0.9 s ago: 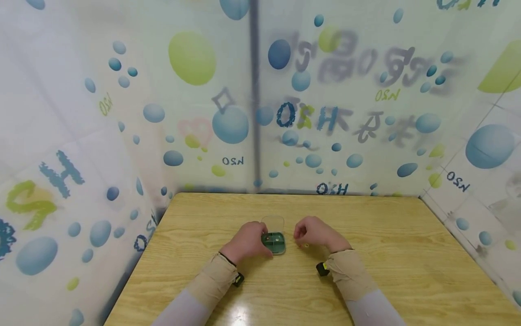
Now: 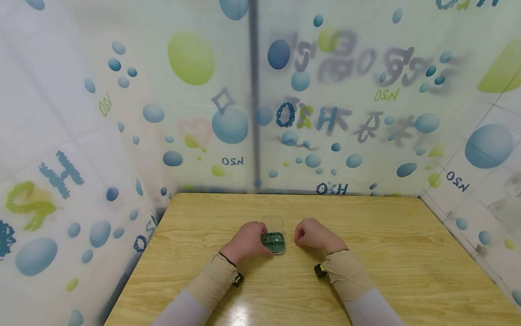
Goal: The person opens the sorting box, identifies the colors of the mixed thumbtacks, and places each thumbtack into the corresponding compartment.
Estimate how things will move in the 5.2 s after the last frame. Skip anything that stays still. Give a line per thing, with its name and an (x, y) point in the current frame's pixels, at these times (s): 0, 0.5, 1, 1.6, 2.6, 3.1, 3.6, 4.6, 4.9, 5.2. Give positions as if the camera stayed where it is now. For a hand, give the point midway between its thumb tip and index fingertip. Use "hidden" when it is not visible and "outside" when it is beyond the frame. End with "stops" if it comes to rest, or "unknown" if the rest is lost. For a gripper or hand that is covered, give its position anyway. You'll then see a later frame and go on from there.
pink thumbtack: hidden hidden hidden (296, 228) (303, 218) (312, 211) (320, 209) (295, 217) (291, 221) (287, 226)
right hand: (293, 244) (293, 238) (295, 235) (293, 230) (297, 218) (309, 211) (316, 208) (291, 218) (288, 221) (284, 227)

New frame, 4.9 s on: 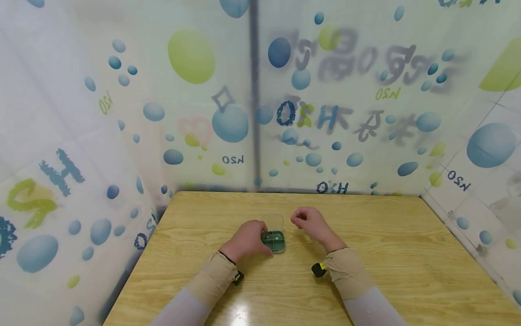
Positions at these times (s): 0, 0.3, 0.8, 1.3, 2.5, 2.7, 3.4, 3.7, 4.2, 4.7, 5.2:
pink thumbtack: (291, 219) (287, 225) (278, 232) hidden hidden (279, 243) stops
right hand: (288, 219) (284, 225) (273, 234) (272, 239) (274, 239) (278, 236) (292, 237) (296, 239) stops

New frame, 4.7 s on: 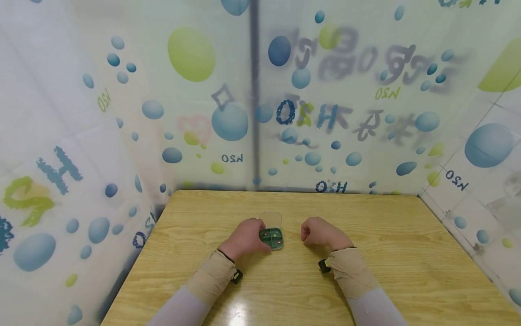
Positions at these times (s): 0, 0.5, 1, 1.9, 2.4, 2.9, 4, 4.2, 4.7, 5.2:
yellow thumbtack: hidden hidden hidden hidden hidden (296, 226) (301, 217) (304, 215) (312, 208) (325, 204)
right hand: (301, 243) (298, 240) (298, 236) (297, 231) (297, 230) (292, 225) (296, 216) (299, 214) (309, 208) (322, 204)

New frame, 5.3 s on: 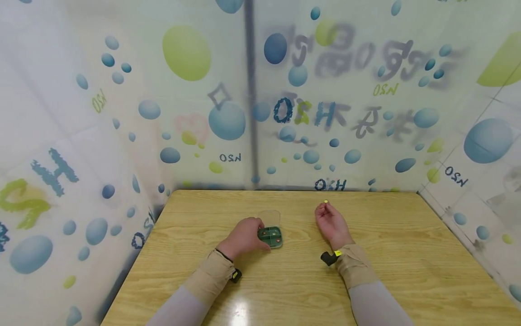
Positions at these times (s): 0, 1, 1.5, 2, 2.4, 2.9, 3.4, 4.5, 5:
yellow thumbtack: (326, 202) (308, 202) (290, 208) (273, 223) hidden hidden hidden (270, 240) (270, 240)
left hand: (262, 241) (262, 241) (263, 242) (263, 242) (263, 243) (263, 242) (263, 243) (264, 242) (258, 231)
right hand: (323, 202) (306, 201) (285, 209) (269, 225) (266, 233) (265, 235) (264, 236) (276, 229) (281, 221)

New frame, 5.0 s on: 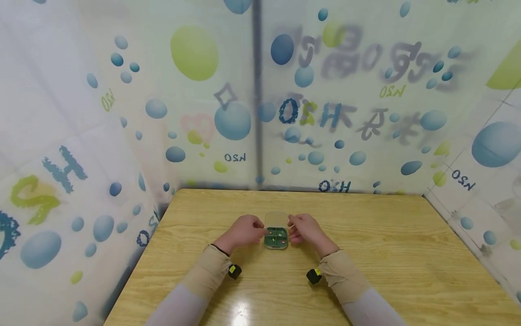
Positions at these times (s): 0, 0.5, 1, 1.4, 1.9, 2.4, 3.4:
right hand: (284, 222) (283, 221) (282, 222) (281, 221) (279, 225) (278, 231) (280, 234)

